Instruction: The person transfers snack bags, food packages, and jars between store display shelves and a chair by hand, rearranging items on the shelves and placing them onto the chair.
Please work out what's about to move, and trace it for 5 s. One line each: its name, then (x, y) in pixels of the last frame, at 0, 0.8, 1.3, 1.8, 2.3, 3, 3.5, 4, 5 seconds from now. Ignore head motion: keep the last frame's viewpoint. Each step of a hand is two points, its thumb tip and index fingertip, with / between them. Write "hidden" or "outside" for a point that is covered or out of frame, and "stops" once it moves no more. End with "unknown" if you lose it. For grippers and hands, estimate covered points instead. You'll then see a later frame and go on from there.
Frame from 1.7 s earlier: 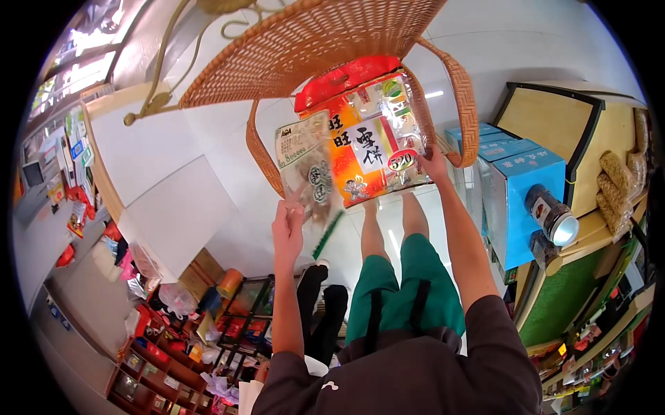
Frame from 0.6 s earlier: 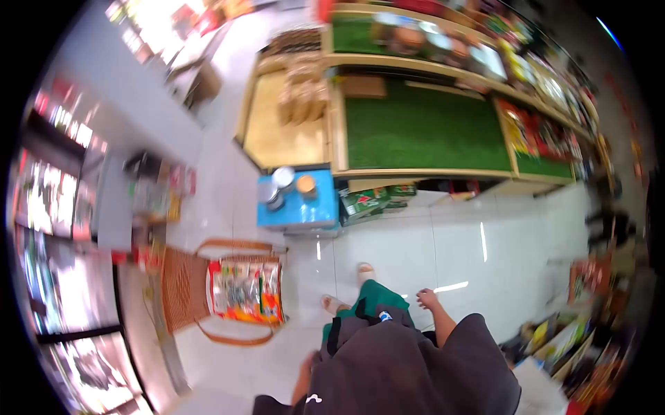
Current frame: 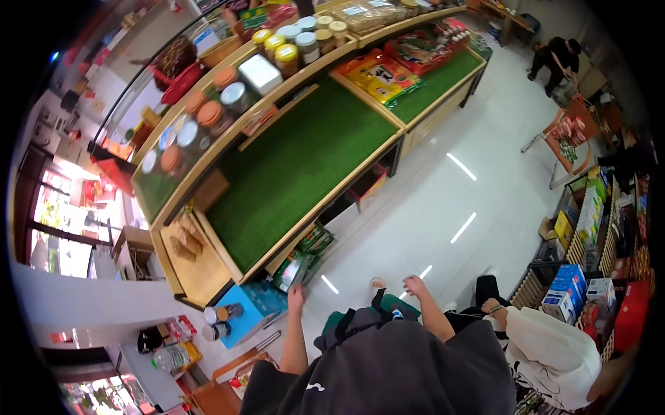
yellow and orange rice cracker bag: (380, 77) (380, 77) (380, 77) (392, 76) (392, 71) (397, 90) (376, 144) (380, 271) (302, 370)
left hand: (299, 285)/(304, 290) (325, 220)/(325, 226) (376, 140)/(376, 142) (397, 134)/(396, 136) (396, 122)/(395, 126) (393, 107)/(398, 107) (391, 166)/(388, 158) (422, 283)/(409, 276) (329, 393)/(321, 384)
right hand: (404, 280)/(405, 280) (449, 211)/(447, 214) (413, 97)/(412, 106) (400, 75)/(399, 85) (400, 72)/(398, 76) (427, 84)/(421, 90) (409, 121)/(403, 127) (397, 235)/(392, 242) (298, 365)/(300, 365)

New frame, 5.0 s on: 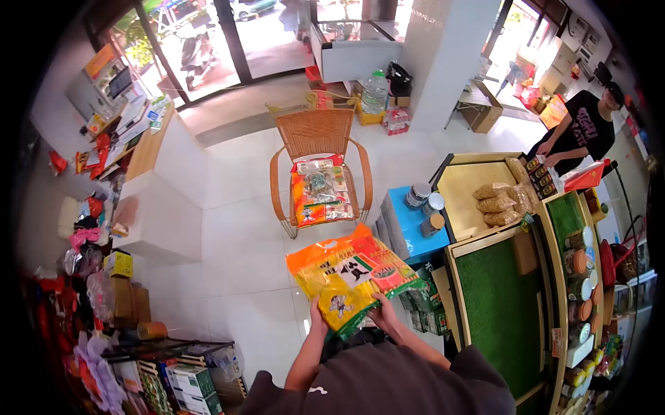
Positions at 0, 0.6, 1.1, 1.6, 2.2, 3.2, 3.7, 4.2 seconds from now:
yellow and orange rice cracker bag: (351, 276) (329, 193) (324, 187) (323, 184) (328, 188) stops
left hand: (317, 296)/(328, 290) (287, 204)/(293, 211) (301, 203)/(300, 195) (301, 201)/(303, 201) (247, 234)/(249, 235) (402, 336)/(403, 334) (427, 302)/(420, 300) (468, 376)/(467, 373)
right hand: (375, 296)/(368, 292) (335, 198)/(332, 198) (326, 201)/(322, 202) (338, 189)/(343, 197) (317, 323)/(316, 330) (357, 382)/(355, 379) (385, 411)/(382, 408) outside

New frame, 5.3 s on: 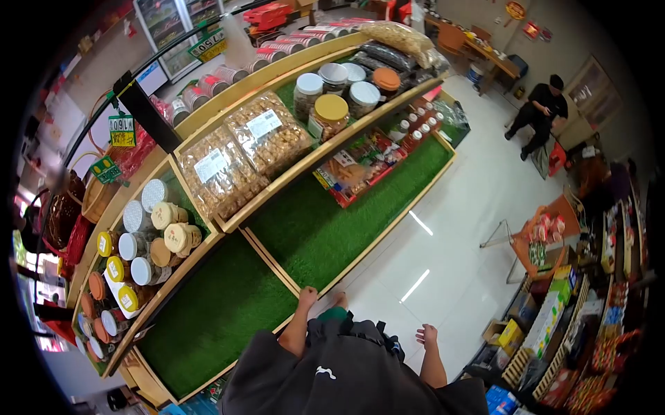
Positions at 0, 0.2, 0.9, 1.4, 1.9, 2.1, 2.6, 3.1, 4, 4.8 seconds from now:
left hand: (315, 290)/(315, 290) (324, 274)/(324, 275) (349, 293)/(348, 296) (348, 267)/(348, 271) (356, 265)/(356, 265) (354, 272)/(354, 273) (345, 281)/(344, 284) (335, 295)/(336, 297) (335, 295)/(336, 297) (342, 279)/(343, 280)
right hand: (424, 325)/(423, 325) (418, 296)/(417, 296) (372, 178)/(371, 185) (371, 178)/(370, 182) (372, 178)/(372, 184) (372, 178)/(372, 185) (372, 177)/(374, 184) (370, 182)/(370, 189) (354, 173)/(353, 178) (359, 171)/(357, 172)

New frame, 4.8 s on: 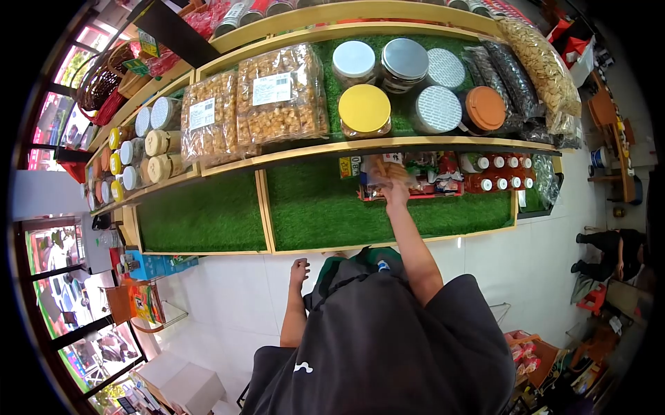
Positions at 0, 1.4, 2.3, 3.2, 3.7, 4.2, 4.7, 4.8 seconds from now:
left hand: (305, 260)/(307, 259) (305, 265)/(305, 265) (287, 282)/(290, 281) (252, 338)/(255, 336) (223, 336)/(226, 335) (207, 342)/(212, 341) (182, 339)/(186, 338) (179, 342)/(183, 341)
right hand: (393, 178)/(392, 176) (393, 173)/(388, 177) (389, 192)/(384, 192) (245, 246)/(249, 245) (204, 244)/(209, 243) (183, 271)/(188, 267) (157, 289)/(161, 288) (162, 287)/(166, 284)

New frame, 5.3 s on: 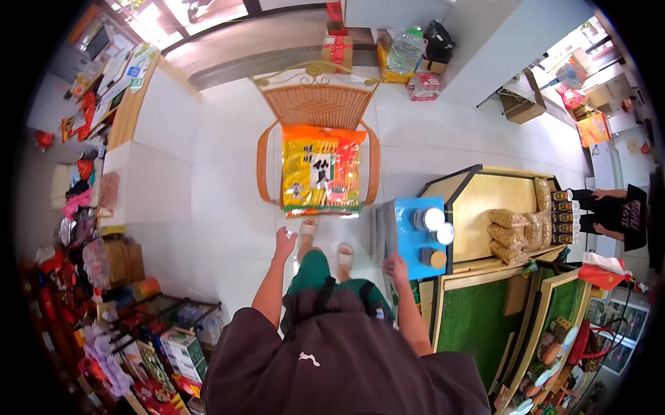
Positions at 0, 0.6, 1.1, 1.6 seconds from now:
yellow and orange rice cracker bag: (321, 169) (317, 171) (319, 166) (308, 162)
left hand: (295, 235)/(284, 227) (296, 173)/(284, 167) (296, 157)/(295, 162) (278, 147)/(277, 152)
right hand: (390, 258)/(387, 257) (342, 179)/(355, 180) (352, 181)/(361, 192) (339, 181)/(343, 185)

